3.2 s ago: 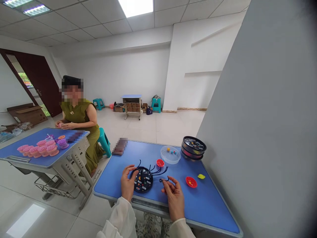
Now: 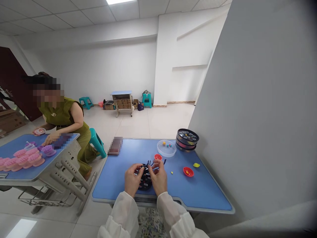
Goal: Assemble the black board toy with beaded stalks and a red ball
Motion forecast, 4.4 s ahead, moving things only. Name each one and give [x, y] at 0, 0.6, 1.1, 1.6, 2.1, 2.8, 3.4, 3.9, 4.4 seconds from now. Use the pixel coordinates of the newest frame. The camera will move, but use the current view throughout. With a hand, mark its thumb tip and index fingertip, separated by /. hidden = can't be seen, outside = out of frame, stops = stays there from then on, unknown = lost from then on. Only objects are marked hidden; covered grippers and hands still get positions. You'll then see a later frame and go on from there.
red plastic half-ball shell: [158, 157] [158, 157] [158, 157] [158, 157] [158, 157] [159, 159] [150, 173] [167, 192] [163, 190]
red plastic half-ball shell: [188, 172] [188, 172] [188, 172] [188, 172] [188, 172] [190, 173] [174, 182] [178, 160] [172, 149]
left hand: [143, 167]/[144, 166] [143, 167]/[144, 167] [144, 167]/[145, 166] [145, 168]/[145, 166] [144, 169]/[144, 166] [158, 161]/[162, 154] [153, 176]/[154, 162] [172, 198]/[167, 183] [167, 195]/[163, 184]
right hand: [148, 164]/[150, 162] [147, 166]/[151, 162] [149, 165]/[149, 164] [151, 164]/[150, 165] [156, 169]/[154, 168] [187, 173]/[190, 168] [173, 186]/[173, 168] [176, 161]/[175, 154] [172, 152]/[169, 143]

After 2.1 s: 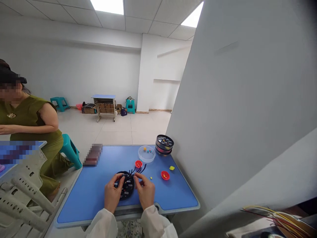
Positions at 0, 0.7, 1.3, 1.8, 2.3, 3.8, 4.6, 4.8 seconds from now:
red plastic half-ball shell: [138, 164] [138, 165] [129, 181] [145, 198] [141, 197] [158, 235] [138, 216] [135, 216]
red plastic half-ball shell: [165, 175] [166, 176] [152, 186] [155, 164] [151, 154] [165, 235] [144, 216] [141, 216]
left hand: [124, 177]/[124, 174] [138, 167]/[142, 160] [132, 183]/[133, 169] [149, 203]/[145, 188] [145, 201]/[141, 191] outside/[162, 216] [143, 225]/[139, 200] [139, 223]/[135, 201]
right hand: [136, 175]/[134, 174] [163, 176]/[166, 171] [150, 191]/[151, 173] [154, 166]/[153, 159] [151, 157]/[148, 148] outside/[164, 227] [147, 220]/[142, 206] [144, 217]/[136, 201]

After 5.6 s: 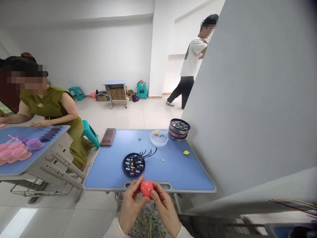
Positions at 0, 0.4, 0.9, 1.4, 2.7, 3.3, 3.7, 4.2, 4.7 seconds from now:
red plastic half-ball shell: [145, 188] [143, 186] [144, 192] [153, 203] [156, 205] [157, 205] [156, 205] [154, 197] [154, 200]
red plastic half-ball shell: [150, 190] [149, 187] [161, 192] [170, 203] [166, 206] [166, 206] [164, 207] [161, 200] [162, 200]
left hand: [149, 194]/[145, 177] [144, 190]/[142, 177] [138, 193]/[143, 181] [145, 201]/[152, 189] [158, 215]/[157, 191] [159, 216]/[157, 193] [160, 215]/[161, 195] [159, 205]/[158, 186] [157, 208]/[156, 188]
right hand: [151, 189]/[146, 182] [150, 186]/[145, 177] [167, 197]/[160, 177] [177, 213]/[169, 188] [166, 217]/[163, 194] [167, 216]/[163, 194] [166, 217]/[162, 197] [163, 209]/[159, 187] [165, 206]/[160, 189]

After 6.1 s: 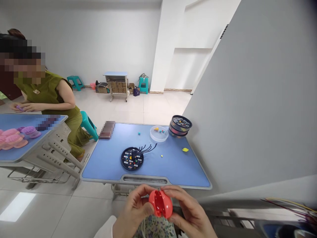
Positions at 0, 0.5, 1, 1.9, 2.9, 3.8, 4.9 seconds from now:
red plastic half-ball shell: [156, 203] [155, 202] [155, 203] [151, 198] [154, 201] [154, 202] [154, 204]
left hand: [153, 205]/[158, 196] [157, 210]/[158, 192] [158, 212]/[159, 193] [152, 205]/[154, 188] [152, 209]/[156, 186] [150, 197]/[159, 192] [150, 200]/[160, 194]
right hand: [169, 214]/[165, 193] [167, 215]/[163, 193] [166, 216]/[161, 195] [168, 209]/[165, 189] [175, 209]/[171, 186] [168, 208]/[164, 190] [167, 212]/[163, 195]

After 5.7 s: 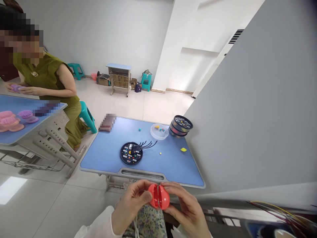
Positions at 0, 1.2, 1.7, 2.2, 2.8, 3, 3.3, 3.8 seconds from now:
red plastic half-ball shell: [154, 196] [155, 195] [155, 196] [153, 194] [153, 186] [155, 186] [156, 187] [155, 191]
red plastic half-ball shell: [165, 198] [162, 202] [162, 201] [160, 201] [159, 188] [162, 187] [164, 190] [161, 194]
left hand: [152, 192]/[160, 190] [157, 201]/[160, 186] [154, 203]/[157, 185] [156, 196]/[159, 184] [153, 181]/[156, 172] [157, 193]/[156, 170] [158, 191]/[161, 173] [159, 196]/[164, 180]
right hand: [165, 205]/[163, 189] [164, 205]/[161, 195] [165, 205]/[162, 196] [161, 204]/[159, 194] [158, 192]/[158, 182] [161, 193]/[160, 181] [163, 197]/[161, 178] [162, 199]/[160, 180]

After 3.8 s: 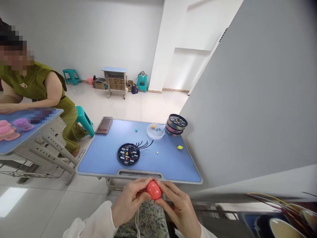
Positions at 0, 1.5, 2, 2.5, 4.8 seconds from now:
red plastic half-ball shell: [151, 188] [144, 192] [142, 194] [141, 196] [127, 208]
left hand: [154, 193]/[159, 177] [142, 196]/[148, 188] unknown

